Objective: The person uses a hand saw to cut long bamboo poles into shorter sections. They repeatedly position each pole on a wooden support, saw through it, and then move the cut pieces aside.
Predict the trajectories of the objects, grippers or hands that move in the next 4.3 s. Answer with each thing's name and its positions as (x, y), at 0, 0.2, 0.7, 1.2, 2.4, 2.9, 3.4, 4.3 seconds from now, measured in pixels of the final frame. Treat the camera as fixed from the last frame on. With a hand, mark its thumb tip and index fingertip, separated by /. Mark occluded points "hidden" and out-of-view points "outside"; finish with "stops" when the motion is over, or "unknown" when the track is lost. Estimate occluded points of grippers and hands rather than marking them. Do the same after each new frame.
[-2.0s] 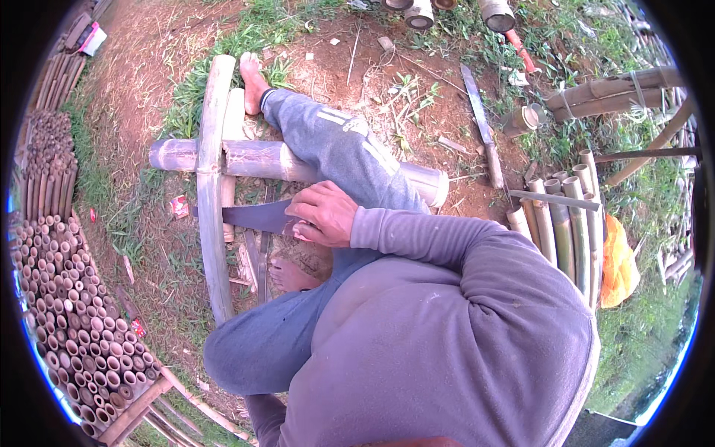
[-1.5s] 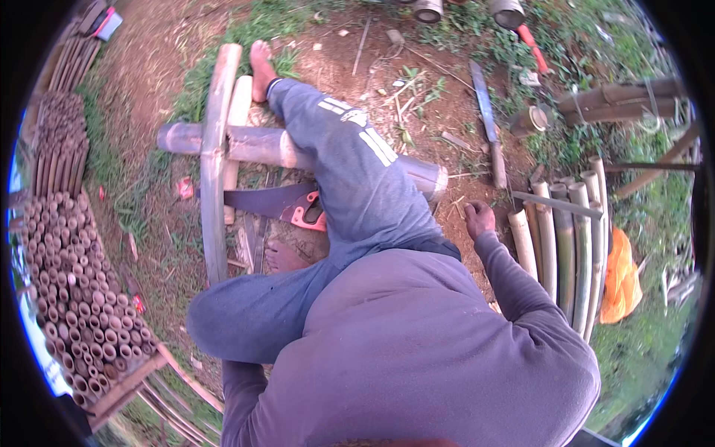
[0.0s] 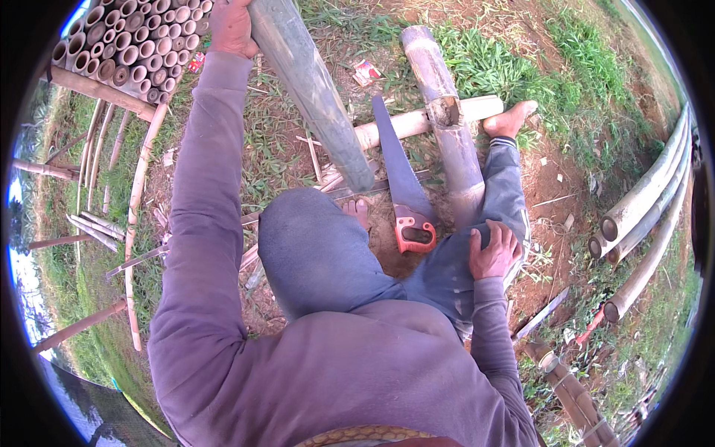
green bamboo pole section: (285, 45) (270, 62) (319, 137) (300, 128) (300, 128) (300, 128) (300, 128) (333, 113)
pale bamboo measuring stick: hidden hidden (230, 268) (230, 268) (257, 275) (276, 164) (283, 143) (327, 130)
left hand: outside (225, 41)/(230, 37) (308, 122)/(315, 133) (311, 192)/(299, 181) (279, 256)/(280, 267) (305, 172)/(292, 161) (316, 154)/(302, 139) (323, 137)/(322, 119)
right hand: (474, 230)/(489, 218) (477, 212)/(499, 196) (500, 126)/(514, 126) (446, 139)/(458, 119) (377, 206)/(360, 186) (406, 175)/(402, 151) (416, 148)/(410, 126) (404, 136)/(400, 116)

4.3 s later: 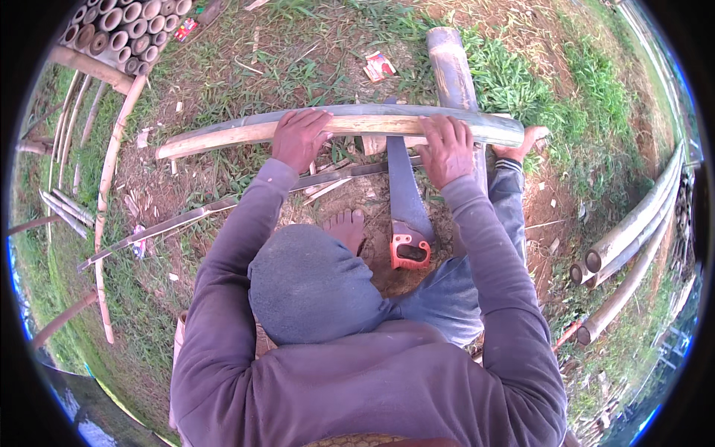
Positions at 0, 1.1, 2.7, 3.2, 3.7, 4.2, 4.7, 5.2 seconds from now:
green bamboo pole section: (346, 112) (375, 102) (353, 122) (327, 91) (129, 22) (133, 98) (154, 139) (171, 133)
hand saw with orange handle: (407, 201) (479, 264) (522, 204) (527, 224) stops
pale bamboo measuring stick: (330, 125) (344, 107) (300, 186) (297, 180) stops
left hand: (328, 135)/(330, 115) (309, 127)/(314, 106) (323, 183)/(326, 153) (324, 118)/(318, 74) unknown
right hand: (420, 150)/(420, 129) (475, 305)/(480, 289) (512, 253)/(495, 251) (537, 266)/(526, 250) (525, 255)/(513, 256) (519, 253)/(505, 258) stops

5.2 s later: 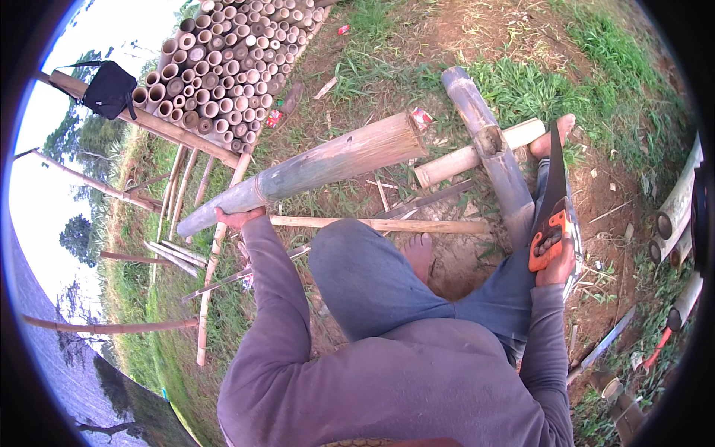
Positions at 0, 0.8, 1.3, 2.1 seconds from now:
green bamboo pole section: (274, 184) (382, 166) (384, 166) (409, 161)
hand saw with orange handle: (553, 199) (556, 198) (555, 198) (529, 175)
left hand: (214, 210)/(226, 188) (345, 163)/(360, 166) (401, 176)/(390, 172) (413, 175)/(408, 147)
right hand: (568, 232)/(555, 240) (574, 242)/(560, 250) (576, 231)/(564, 227) (541, 225)/(538, 231)

